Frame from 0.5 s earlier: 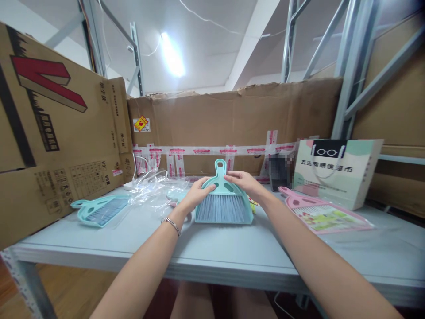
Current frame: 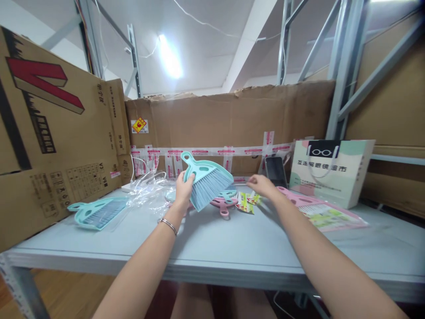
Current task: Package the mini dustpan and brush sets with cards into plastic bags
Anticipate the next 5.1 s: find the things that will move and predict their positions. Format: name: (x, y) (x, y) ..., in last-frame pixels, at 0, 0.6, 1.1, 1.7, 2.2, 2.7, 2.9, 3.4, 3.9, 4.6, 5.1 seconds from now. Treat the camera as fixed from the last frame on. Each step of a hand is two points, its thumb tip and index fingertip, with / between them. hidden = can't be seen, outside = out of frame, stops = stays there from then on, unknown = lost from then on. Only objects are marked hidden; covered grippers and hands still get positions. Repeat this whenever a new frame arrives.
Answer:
teal mini dustpan and brush set: (206, 180) (206, 178) (202, 182) (206, 182) (208, 183) (206, 181) (206, 182) (207, 179) (206, 179) (225, 179) (223, 186)
yellow-green printed card: (253, 198) (253, 194) (249, 197) (248, 178) (283, 163) (279, 165) (266, 146) (203, 179) (210, 182) (228, 181) (232, 187)
clear plastic bag: hidden hidden hidden hidden hidden hidden hidden hidden hidden (157, 191) (186, 173)
right hand: (245, 184)/(248, 182) (252, 194)/(255, 184) (240, 193)/(245, 183) (247, 174)/(244, 172) (263, 176)/(281, 164) (266, 173)/(282, 162) (250, 164)/(267, 147) (208, 202)/(212, 172) (217, 185)/(229, 166) (230, 182)/(234, 176) (234, 183)/(232, 178)

